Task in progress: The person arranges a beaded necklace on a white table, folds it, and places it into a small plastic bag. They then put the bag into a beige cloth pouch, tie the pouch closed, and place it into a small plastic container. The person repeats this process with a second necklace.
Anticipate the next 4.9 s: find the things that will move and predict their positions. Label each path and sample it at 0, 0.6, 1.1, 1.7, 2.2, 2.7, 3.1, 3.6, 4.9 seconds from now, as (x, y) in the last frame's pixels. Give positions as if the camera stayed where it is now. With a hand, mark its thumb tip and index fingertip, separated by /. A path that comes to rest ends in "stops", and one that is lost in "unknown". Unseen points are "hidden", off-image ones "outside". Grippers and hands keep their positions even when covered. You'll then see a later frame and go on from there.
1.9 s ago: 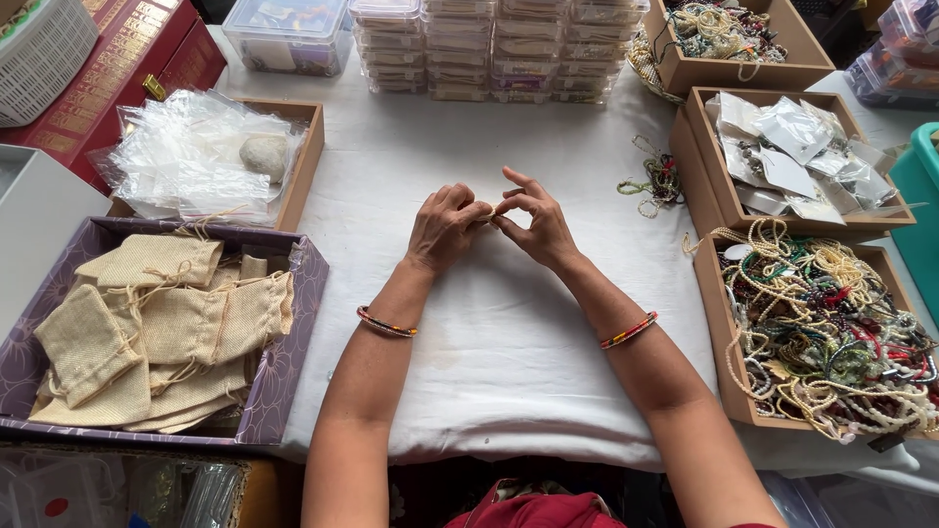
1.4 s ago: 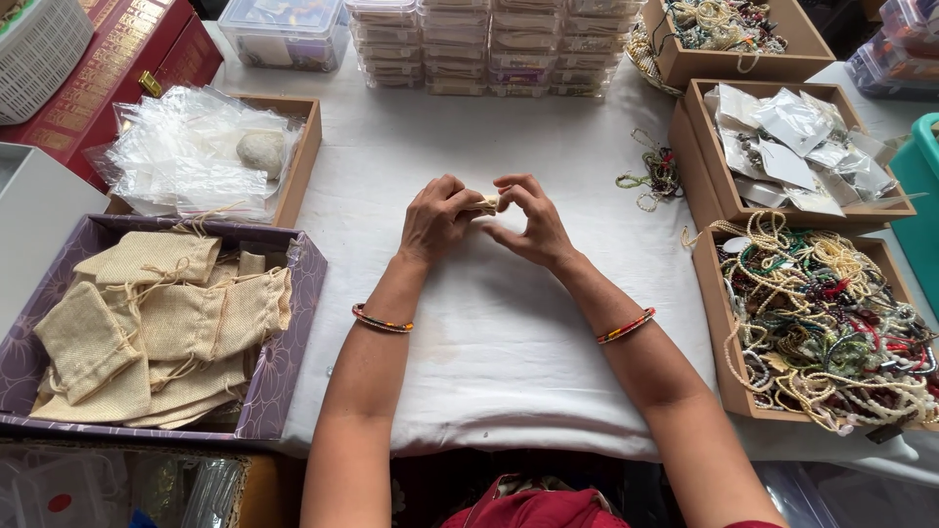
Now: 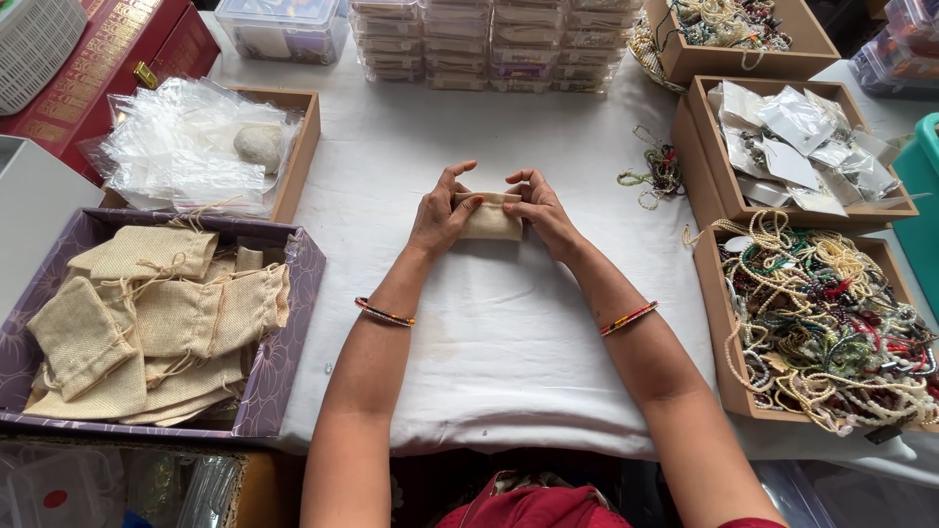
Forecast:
beige cloth pouch: (489, 217) (497, 215) (522, 193) (522, 190) (523, 193) (523, 191) (525, 192) (526, 191) (533, 198)
lilac plastic container with pink contents: hidden hidden hidden hidden hidden hidden hidden (131, 362) outside
left hand: (480, 197)/(475, 167) (479, 183)/(480, 201) (363, 179)/(334, 132) (203, 522)/(155, 481) (218, 513)/(187, 494) (220, 502)/(189, 459) (228, 513)/(229, 458) (89, 396)/(78, 300) unknown
right hand: (503, 200)/(509, 179) (503, 194)/(502, 203) (534, 180)/(527, 187) (535, 176)/(531, 186) (535, 177)/(531, 186) (538, 176)/(533, 185) (540, 176)/(535, 185) (539, 179)/(536, 188) (543, 190)/(547, 190)

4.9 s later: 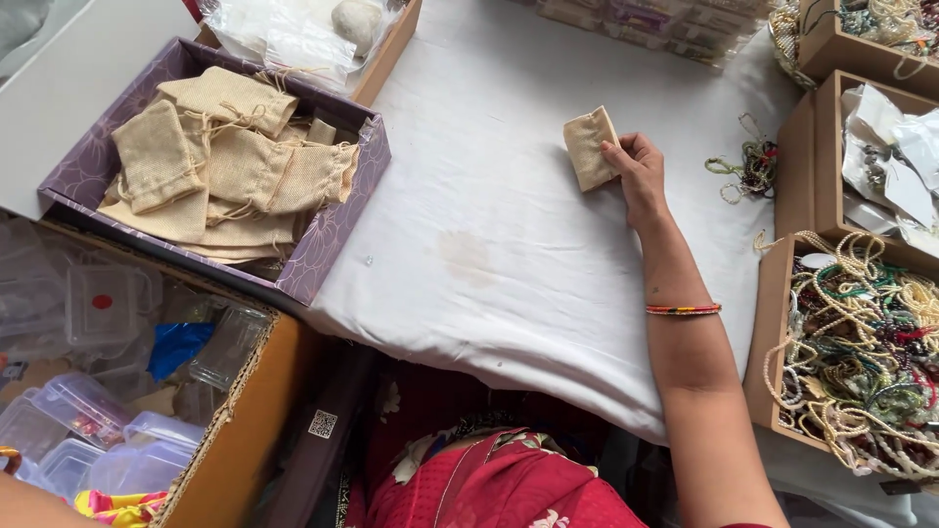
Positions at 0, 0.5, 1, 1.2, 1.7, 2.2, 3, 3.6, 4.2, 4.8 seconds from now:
beige cloth pouch: (591, 148) (593, 152) (596, 150) (602, 147) (623, 137) (574, 132) (549, 153) (559, 150) (565, 149) hidden
clear plastic container with red dot: (103, 305) (113, 305) (165, 165) (460, 169) (553, 142) (540, 141) (565, 135) (572, 134) (571, 140) (562, 151)
right hand: (604, 142)/(609, 144) (606, 145)/(610, 147) (608, 145)/(612, 149) (614, 141)/(619, 142) (634, 137)/(652, 129) (569, 172)/(582, 147) (574, 155)/(574, 141) (565, 163)/(569, 156) (576, 178)/(584, 157) (605, 145)/(593, 154)

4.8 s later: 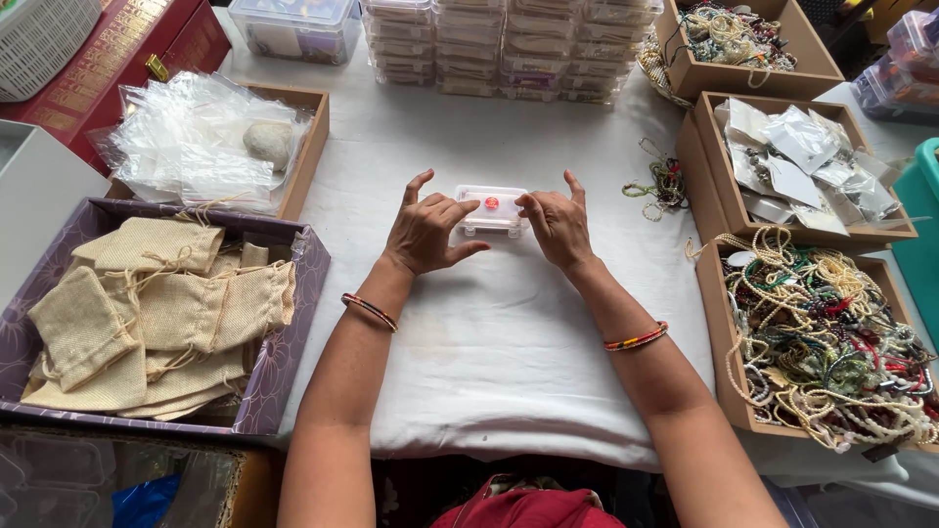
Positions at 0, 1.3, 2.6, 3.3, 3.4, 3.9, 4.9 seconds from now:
clear plastic container with red dot: (490, 208) (489, 207) outside outside outside outside hidden
dark beaded necklace with red tassel: (666, 179) (666, 179) hidden hidden hidden hidden (648, 157)
green beaded necklace with dark pendant: (647, 189) (647, 189) (647, 189) hidden hidden hidden (626, 169)
left hand: (491, 251)/(479, 198) (475, 240)/(473, 198) (491, 184)/(475, 189) (496, 184)/(481, 192) (496, 185)/(481, 192) (497, 183)/(484, 190) (452, 192)/(439, 187)
right hand: (526, 196)/(518, 204) (500, 241)/(499, 200) outside outside outside outside (657, 144)/(661, 128)

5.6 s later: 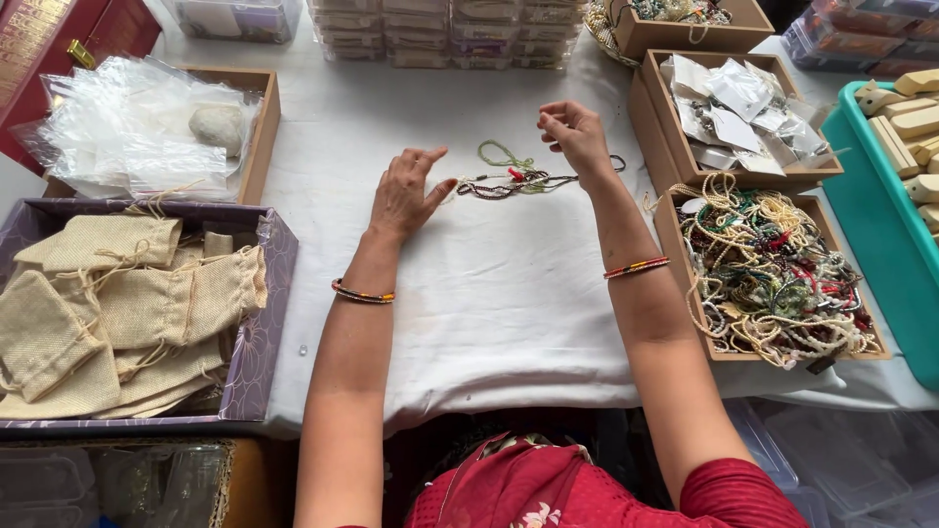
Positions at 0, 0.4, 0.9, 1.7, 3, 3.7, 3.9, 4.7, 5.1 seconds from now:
dark beaded necklace with red tassel: (516, 183) (512, 193) (531, 172) (560, 158) (478, 184) (465, 185) (462, 188) (487, 194) (484, 194)
white beaded necklace: (467, 188) (453, 193) (462, 186) (451, 178) (424, 179) (465, 182) (462, 178) (485, 193) (482, 193)
green beaded necklace with dark pendant: (516, 166) (514, 174) (542, 169) (601, 169) stops
left hand: (457, 185)/(445, 151) (424, 188)/(438, 183) (427, 193)/(416, 205) (424, 196)/(432, 160) (467, 183)/(475, 169) (414, 181)/(413, 180) (415, 181)/(412, 176) (476, 186)/(472, 184) (469, 179)/(466, 181)
right hand: (539, 119)/(537, 115) (533, 177)/(529, 173) (548, 154)/(551, 149) (479, 197)/(472, 157) (487, 193)/(488, 180) (494, 192)/(514, 187) (501, 184)/(510, 178) (477, 202)/(477, 166) (488, 185)/(488, 171)

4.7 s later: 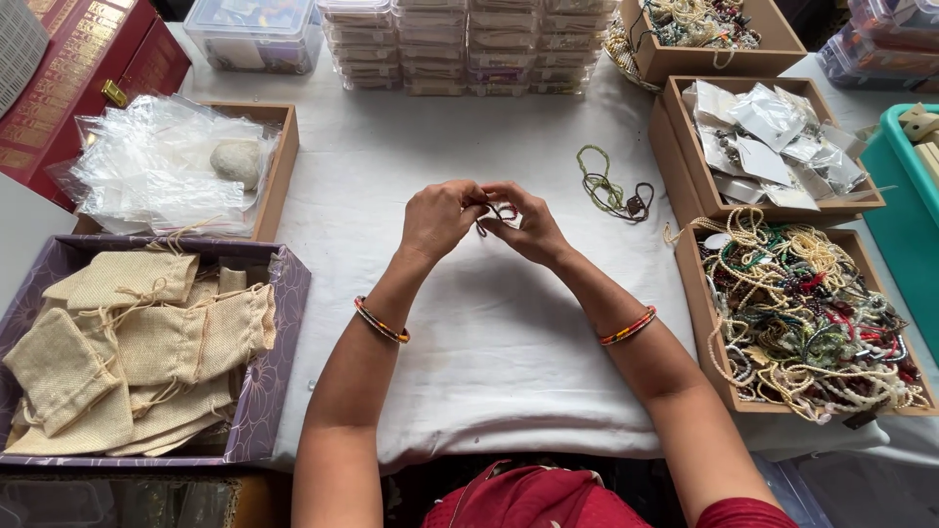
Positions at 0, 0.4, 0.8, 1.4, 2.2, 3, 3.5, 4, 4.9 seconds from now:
dark beaded necklace with red tassel: (493, 214) (490, 214) (489, 211) (464, 192) (461, 192) (484, 195) (466, 174) (477, 199) (464, 181)
white beaded necklace: (490, 214) (487, 214) (491, 211) (462, 196) (458, 194) (480, 193) (462, 173) (473, 198) (459, 181)
left hand: (482, 207)/(478, 204) (475, 199)/(473, 201) (476, 200)/(479, 207) (454, 169)/(460, 156) (455, 174)/(465, 165) (474, 189)/(479, 196) (461, 187)/(470, 168) (479, 202)/(478, 204) (460, 178)/(465, 182)
right hand: (482, 222)/(482, 187) (493, 206)/(493, 192) (505, 183)/(498, 179) (472, 205)/(467, 188) (470, 207)/(468, 196) (491, 185)/(495, 176) (474, 206)/(473, 202) (483, 193)/(483, 191) (470, 210)/(475, 204)

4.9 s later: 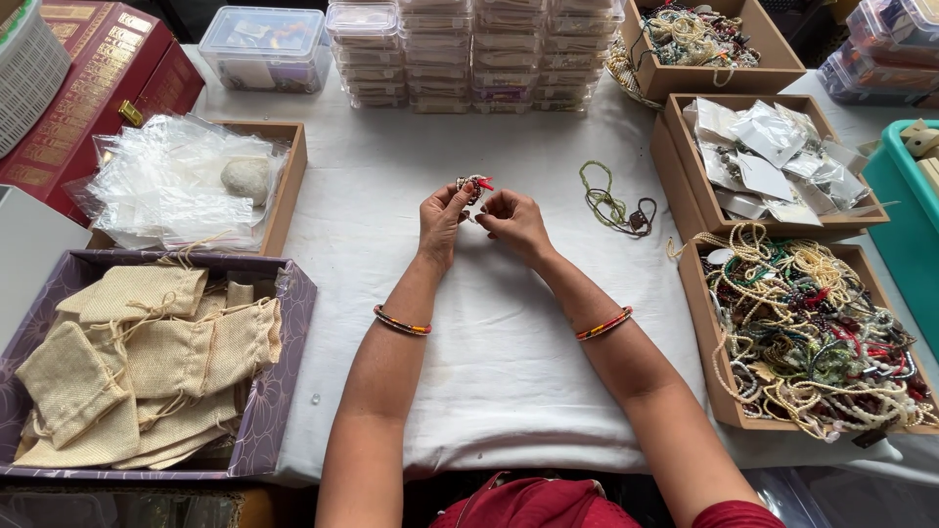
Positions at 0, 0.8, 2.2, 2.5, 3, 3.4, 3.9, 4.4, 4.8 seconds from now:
dark beaded necklace with red tassel: (472, 188) (469, 192) (481, 205) (485, 202) (487, 209) stops
white beaded necklace: (468, 188) (466, 192) (481, 205) (485, 202) (487, 209) stops
small clear plastic bag: hidden hidden hidden hidden hidden hidden hidden (195, 147) (405, 129)
left hand: (469, 185)/(473, 188) (473, 190)/(468, 193) (481, 205)/(481, 195) (481, 204)/(483, 195) (487, 205)/(485, 196) (488, 206)/(481, 207) (174, 199)/(145, 217) (166, 117)/(158, 110) (389, 129)/(383, 126)
right hand: (479, 216)/(484, 211) (486, 207)/(472, 203) (491, 203)/(486, 190) (491, 203)/(487, 186) (494, 205)/(484, 187) (494, 204)/(482, 193) stops

